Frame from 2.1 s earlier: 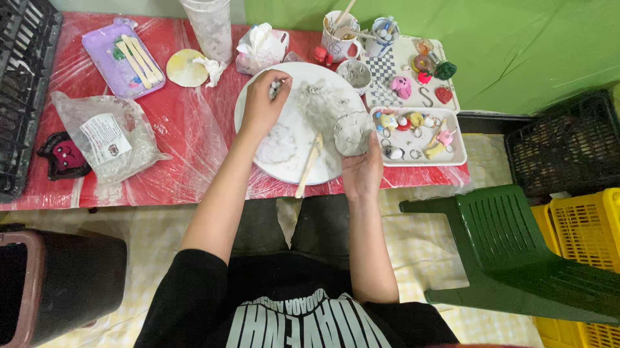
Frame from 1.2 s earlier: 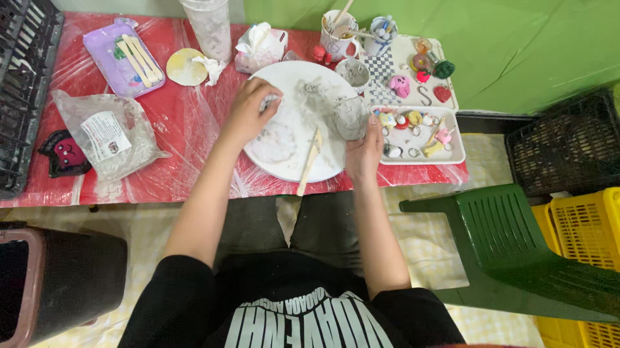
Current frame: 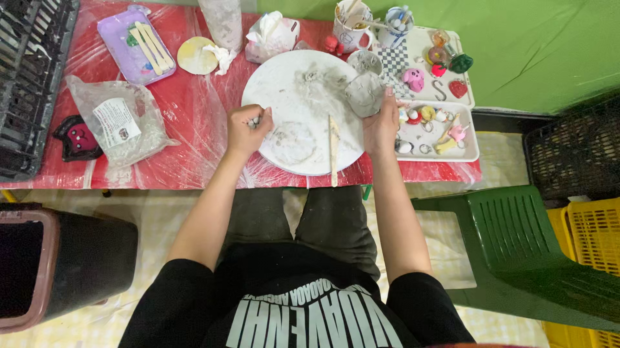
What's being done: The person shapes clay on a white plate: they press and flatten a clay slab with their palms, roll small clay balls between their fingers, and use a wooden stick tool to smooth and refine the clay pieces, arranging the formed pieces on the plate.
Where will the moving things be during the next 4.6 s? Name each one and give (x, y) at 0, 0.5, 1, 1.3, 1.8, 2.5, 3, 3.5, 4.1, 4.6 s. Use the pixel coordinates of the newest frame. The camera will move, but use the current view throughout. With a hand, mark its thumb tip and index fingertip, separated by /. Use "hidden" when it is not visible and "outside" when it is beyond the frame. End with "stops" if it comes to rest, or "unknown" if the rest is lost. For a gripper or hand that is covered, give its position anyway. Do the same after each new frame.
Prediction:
flat gray clay slab: (366, 95) (364, 94) (359, 95) (359, 96) (358, 96) (348, 104) (308, 132) (275, 133) (272, 128) (309, 146)
bunch of small gray clay balls: (255, 121) (271, 136) (248, 118) (237, 97) (248, 82) (289, 90) (276, 80) stops
wooden sculpting stick: (333, 150) (333, 150) (333, 150) (333, 150) (333, 150) (333, 150) (334, 150) (334, 149) (355, 115) (351, 125)
left hand: (278, 100)/(268, 117) (293, 142)/(289, 121) (273, 107)/(274, 103) (256, 78)/(258, 76) (264, 56)/(264, 69) (302, 87)/(298, 67) (288, 120)/(303, 112) (249, 126)/(265, 111) (243, 117)/(257, 104) (288, 136)/(307, 125)
right hand: (395, 75)/(378, 63) (395, 73)/(378, 62) (379, 77)/(370, 64) (381, 77)/(370, 62) (381, 77)/(367, 63) (375, 88)/(354, 78) (330, 123)/(329, 101) (330, 182)/(333, 193) (386, 127)/(387, 133) (331, 158)/(333, 143)

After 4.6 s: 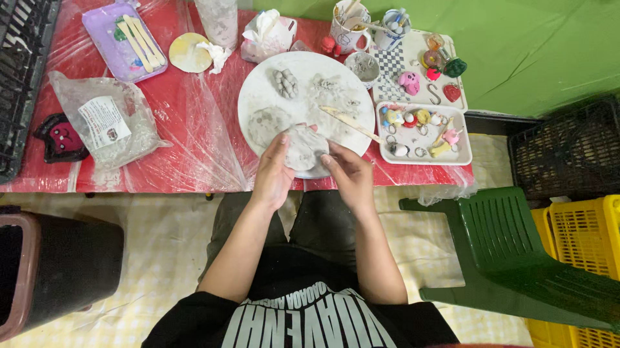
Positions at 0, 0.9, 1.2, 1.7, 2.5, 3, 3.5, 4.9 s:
flat gray clay slab: (304, 147) (304, 152) (301, 152) (301, 151) (302, 150) (300, 164) (299, 147) (308, 148)
left hand: (283, 137)/(303, 127) (302, 172)/(301, 132) (296, 155)/(298, 127) (307, 175)/(297, 122) (301, 178)/(302, 124) (294, 182)/(303, 138) (295, 138)/(297, 140) (302, 143)/(300, 136)
right hand: (327, 159)/(328, 144) (307, 167)/(324, 153) (308, 170)/(324, 154) (317, 169)/(329, 166) (305, 184)/(316, 139) (308, 184)/(315, 150) (315, 157)/(316, 138) (312, 149)/(313, 136)

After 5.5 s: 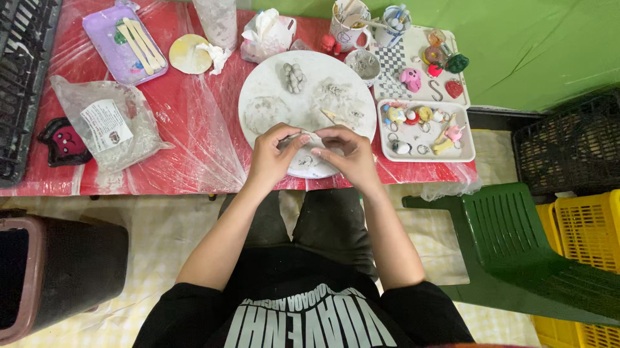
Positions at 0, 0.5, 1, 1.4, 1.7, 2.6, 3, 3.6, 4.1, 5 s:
left hand: (307, 139)/(302, 134) (308, 142)/(305, 130) (306, 138)/(302, 131) (307, 141)/(304, 134) (303, 140)/(301, 125) (306, 141)/(302, 126) (304, 157)/(301, 129) (305, 169)/(296, 124) (310, 174)/(298, 125) (294, 172)/(295, 119)
right hand: (316, 151)/(319, 135) (314, 143)/(316, 139) (316, 148)/(320, 150) (316, 146)/(319, 147) (319, 147)/(320, 146) (312, 150)/(316, 130) (328, 149)/(328, 136) (321, 173)/(321, 158) (322, 173)/(326, 160) (306, 174)/(310, 126)

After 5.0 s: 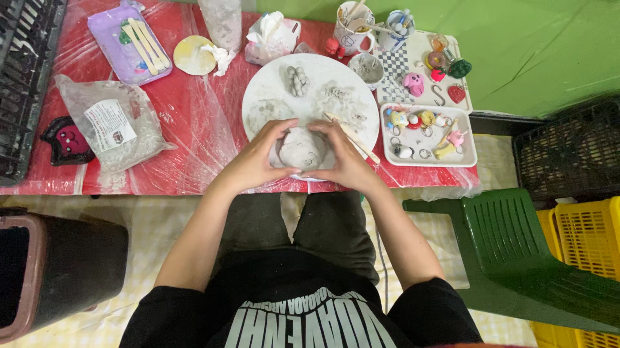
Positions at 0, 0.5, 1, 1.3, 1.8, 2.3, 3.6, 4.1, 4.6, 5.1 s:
wooden sculpting stick: (353, 138) (353, 138) (353, 138) (353, 138) (353, 138) (353, 138) (333, 172) (329, 170) (328, 167) (338, 165)
left hand: (296, 174)/(297, 121) (299, 154)/(303, 129) (283, 163)/(282, 146) (300, 176)/(286, 137) (309, 183)/(295, 149) (312, 188)/(296, 153) (310, 186)/(318, 146) stops
right hand: (307, 177)/(312, 128) (327, 151)/(328, 138) (312, 181)/(314, 163) (312, 176)/(326, 139) (324, 185)/(343, 167) (331, 178)/(362, 158) (344, 175)/(343, 167) (341, 169)/(337, 162) (343, 164)/(339, 158) (353, 159)/(347, 154)

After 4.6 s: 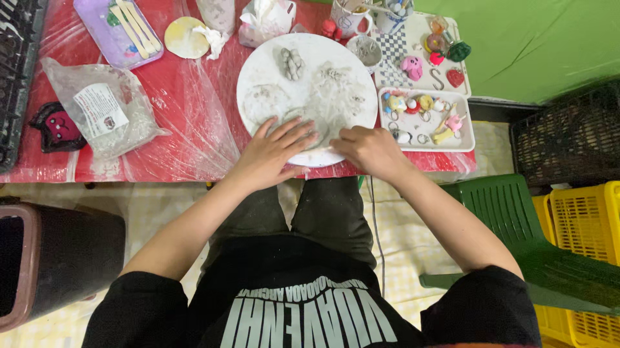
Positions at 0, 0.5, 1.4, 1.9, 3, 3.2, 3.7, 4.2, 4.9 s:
wooden sculpting stick: (325, 149) (334, 147) (362, 93) (337, 110) (362, 97) (364, 99) (351, 106) (387, 123) (384, 120)
left hand: (303, 172)/(316, 135) (305, 172)/(315, 134) (319, 157)/(302, 101) (320, 157)/(294, 101) (322, 157)/(313, 102) (322, 156)/(313, 100) (321, 158)/(314, 106) (311, 136)/(315, 98) (328, 156)/(329, 122)
right hand: (341, 151)/(336, 144) (351, 146)/(345, 140) (363, 88)/(350, 86) (328, 105)/(330, 111) (364, 86)/(361, 94) (362, 86)/(359, 96) (349, 100)/(350, 105) (399, 123)/(388, 118) (391, 137)/(388, 124)

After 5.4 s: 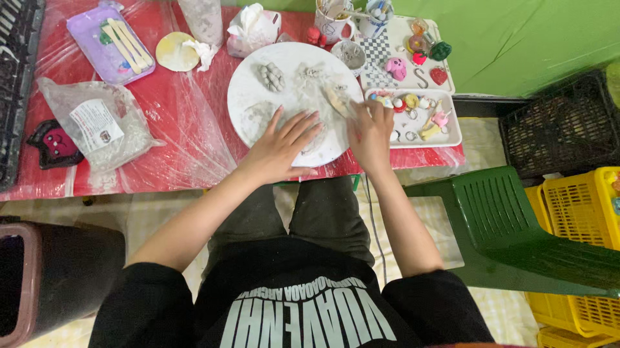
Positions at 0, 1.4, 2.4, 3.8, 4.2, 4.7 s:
wooden sculpting stick: (341, 106) (350, 129) stops
left hand: (313, 173)/(319, 124) (296, 185)/(300, 145) (287, 188)/(298, 148) (293, 183)/(294, 143) (290, 182)/(307, 150) (291, 182)/(300, 154)
right hand: (350, 123)/(352, 104) (326, 185)/(309, 172) (317, 183)/(314, 159) (318, 186)/(306, 162) (316, 185)/(313, 157) (315, 184)/(315, 154)

